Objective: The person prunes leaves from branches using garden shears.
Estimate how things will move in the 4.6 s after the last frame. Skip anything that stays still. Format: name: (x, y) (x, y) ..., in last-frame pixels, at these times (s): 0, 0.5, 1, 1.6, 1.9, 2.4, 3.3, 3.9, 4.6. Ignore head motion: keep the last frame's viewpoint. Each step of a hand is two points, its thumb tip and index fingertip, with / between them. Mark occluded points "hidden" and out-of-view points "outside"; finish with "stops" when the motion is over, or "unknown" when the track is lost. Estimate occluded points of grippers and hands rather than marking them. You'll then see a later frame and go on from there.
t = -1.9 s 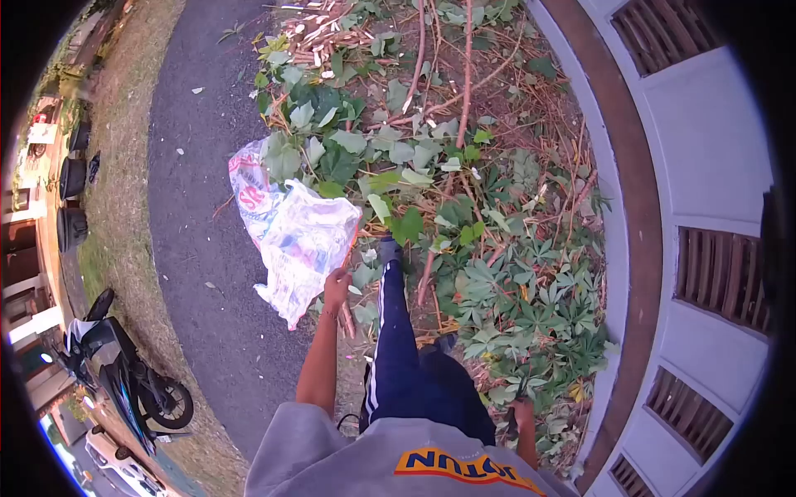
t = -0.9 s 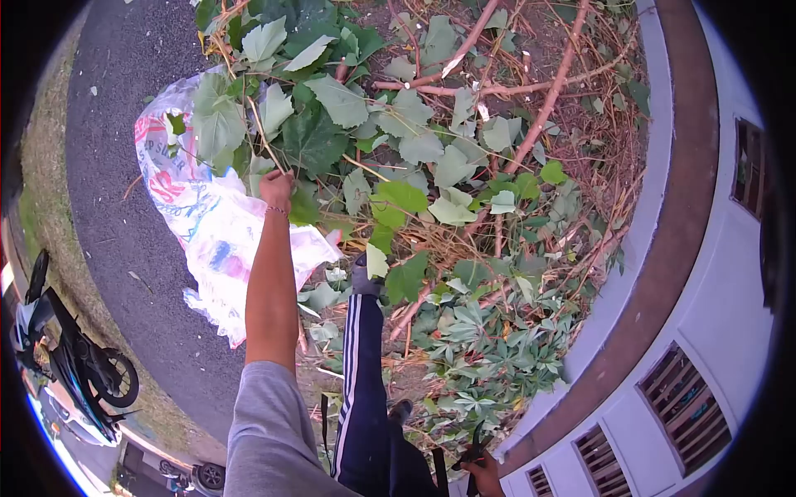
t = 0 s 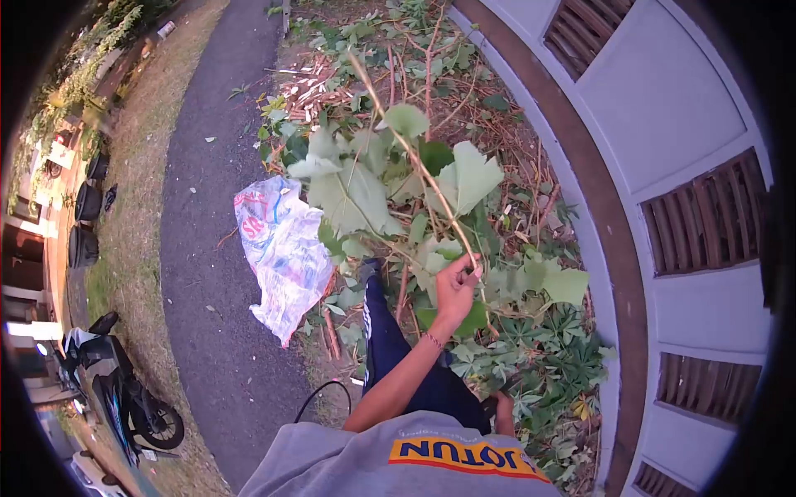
leafy vine branch: (429, 199) (704, 239) (680, 294) (564, 351) (549, 370) (542, 377) (542, 350) (560, 293) (574, 226)
black garden shears: (494, 400) (521, 448) (533, 457) (585, 461) (584, 455) (579, 458) (603, 466) (560, 464) (585, 435)
left hand: (481, 270)/(478, 255) (749, 317)/(747, 299) (661, 338)/(659, 326) (559, 378)/(564, 370) (547, 403)/(551, 397) (538, 411)/(542, 405) (530, 401)/(534, 392) (548, 379)/(544, 367) (553, 357)/(550, 348)
right hand: (495, 393)/(494, 393) (525, 446)/(523, 444) (535, 453)/(537, 449) (581, 462)/(582, 460) (581, 456)/(580, 452) (575, 460)/(576, 455) (605, 461)/(602, 459) (553, 472)/(556, 460) (580, 443)/(578, 425)

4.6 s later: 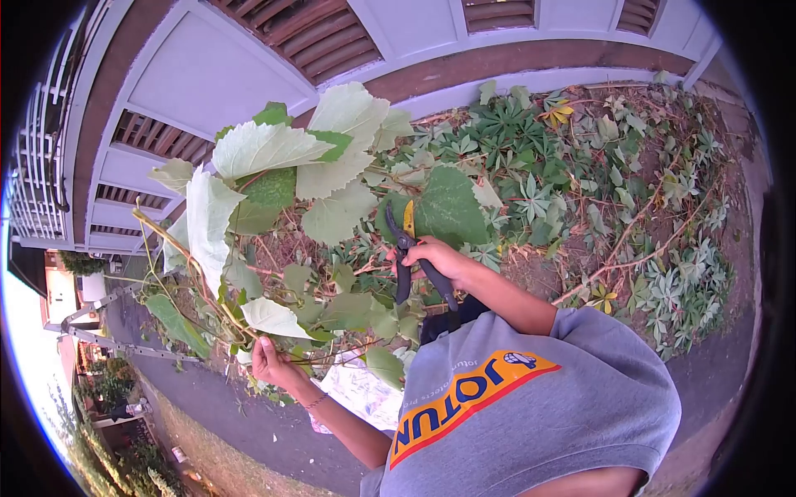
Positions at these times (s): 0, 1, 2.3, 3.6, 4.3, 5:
leafy vine branch: (261, 242) (280, 270) (336, 240) (315, 257) (282, 197) (296, 193)
black garden shears: (407, 245) (413, 121) (371, 260) (479, 242) (495, 281) (399, 180)
left hand: (260, 338)/(262, 334) (274, 322)/(266, 319) (272, 310)/(274, 307) (264, 334)/(266, 334) (238, 271)/(254, 280) (248, 273)/(251, 273)
right hand: (405, 257)/(389, 259) (396, 132)/(399, 127) (375, 289)/(364, 266) (463, 236)/(470, 256) (494, 317)/(483, 297) (407, 231)/(405, 196)

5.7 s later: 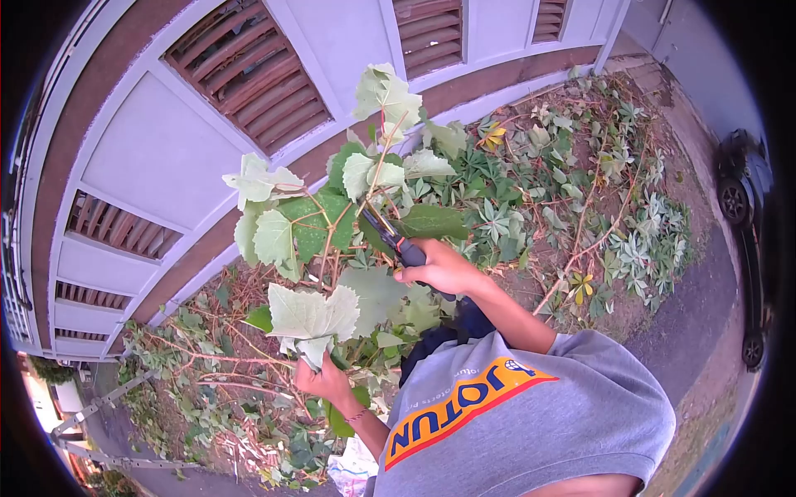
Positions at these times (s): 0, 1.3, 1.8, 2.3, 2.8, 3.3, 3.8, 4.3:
leafy vine branch: (330, 255) (424, 196) (459, 178) (473, 189) (481, 192) (462, 198) (364, 256) (358, 269)
black garden shears: (396, 241) (496, 193) (512, 175) (524, 187) (532, 190) (521, 206) (536, 203) (519, 156)
left hand: (319, 346)/(316, 341) (423, 254)/(415, 251) (455, 226)/(450, 228) (470, 237)/(465, 238) (480, 238)/(476, 244) (463, 253)/(458, 264) (354, 353)/(344, 356) (348, 379)/(333, 376)
right hand: (400, 277)/(411, 268) (508, 215)/(500, 205) (526, 192)/(515, 195) (538, 203)/(528, 201) (547, 210)/(535, 195) (545, 222)/(528, 206) (552, 217)/(540, 203) (521, 165)/(507, 167)

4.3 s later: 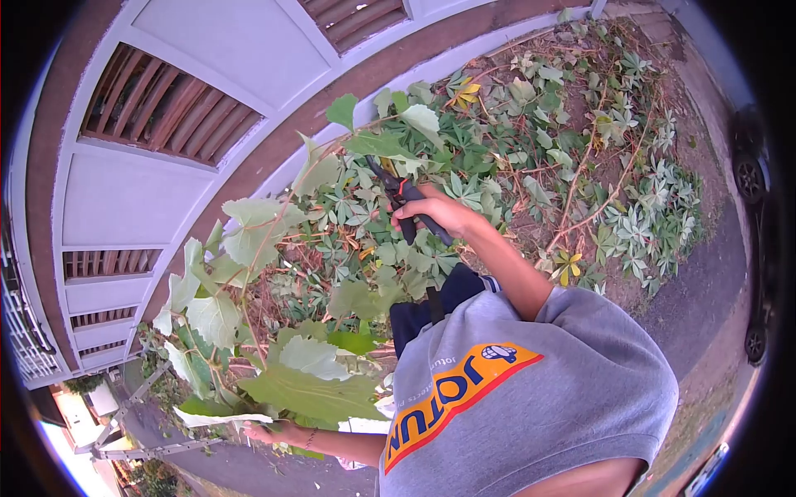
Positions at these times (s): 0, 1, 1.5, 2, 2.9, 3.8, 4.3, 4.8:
leafy vine branch: (255, 323) (231, 369) (185, 377) (154, 391) (167, 375) (234, 357) (247, 344) (246, 335)
black garden shears: (403, 193) (417, 248) (398, 219) (328, 245) (362, 186) (219, 165) (248, 128) (298, 150)
left hand: (245, 423)/(242, 415) (261, 385)/(257, 379) (261, 389)/(257, 384) (265, 404)/(261, 399) (269, 407)/(266, 404) (288, 407)/(288, 406) (293, 403)/(294, 404) (299, 405)/(300, 406)
right hand: (398, 213)/(389, 209) (407, 247)/(400, 236) (405, 245)/(387, 240) (337, 271)/(327, 266) (351, 206)/(342, 204) (223, 217)/(209, 203) (241, 179)/(241, 164) (295, 149)/(283, 155)

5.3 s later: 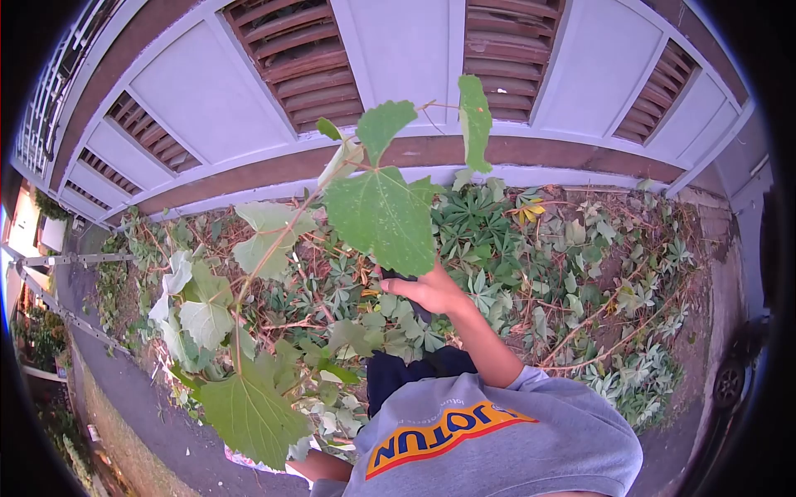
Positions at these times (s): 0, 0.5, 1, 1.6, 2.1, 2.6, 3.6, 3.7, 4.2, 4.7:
leafy vine branch: (261, 298) (292, 321) (285, 327) (288, 322) (298, 312) (335, 299) (318, 289) (320, 289) (343, 291) (360, 302)
black garden shears: (400, 280) (384, 265) (431, 227) (399, 282) (442, 248) (413, 286) (495, 290) (497, 284) (424, 328) (417, 306)
left hand: (262, 399)/(259, 400) (254, 400)/(253, 400) (252, 394)/(251, 393) (252, 373)/(250, 373) (255, 352)/(254, 356) (283, 339)/(285, 342) (288, 325)/(298, 334) (291, 324)/(300, 335) (316, 323)/(320, 330) (342, 330)/(341, 339)
right hand: (386, 286)/(380, 260) (395, 304)/(389, 269) (404, 252)/(410, 247) (401, 316)/(389, 282) (430, 275)/(431, 259) (401, 320)/(397, 289) (490, 284)/(466, 285) (486, 283)/(470, 294) (430, 351)/(415, 346) (410, 332)/(415, 313)

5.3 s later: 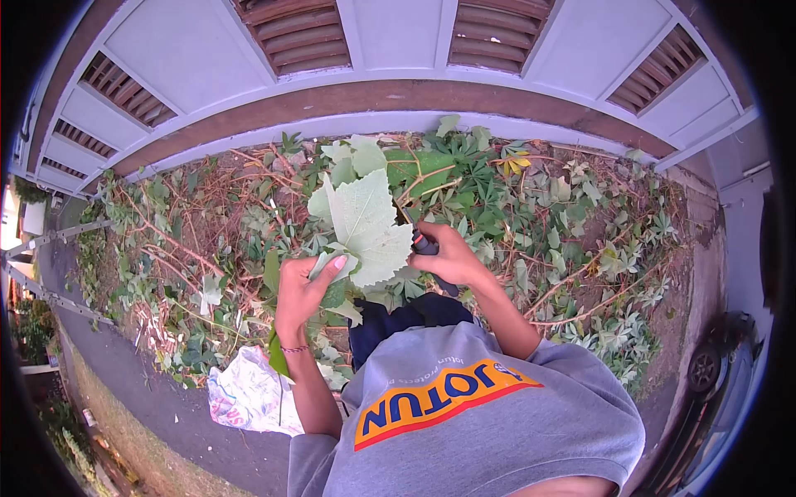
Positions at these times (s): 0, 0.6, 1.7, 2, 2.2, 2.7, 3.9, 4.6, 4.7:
leafy vine branch: (361, 236) (335, 232) (351, 226) (354, 223) (357, 224) (350, 222) (333, 198) (341, 234) (347, 234)
black garden shears: (420, 241) (456, 211) (390, 250) (398, 249) (399, 246) (410, 234) (423, 213) (389, 231) (390, 232)
left hand: (339, 261)/(337, 269) (313, 229)/(320, 237) (342, 224)/(336, 240) (332, 228)/(313, 211) (339, 269)/(316, 231) (313, 297)/(316, 258) (296, 223)/(299, 208) (305, 274)/(305, 257) (317, 277)/(316, 265)
right hand: (406, 263)/(412, 246) (439, 224)/(440, 204) (382, 278)/(397, 271) (386, 271)/(397, 275) (390, 273)/(401, 276) (400, 257)/(403, 257) (416, 228)/(414, 232) (385, 254)/(376, 251) (384, 253)/(376, 245)

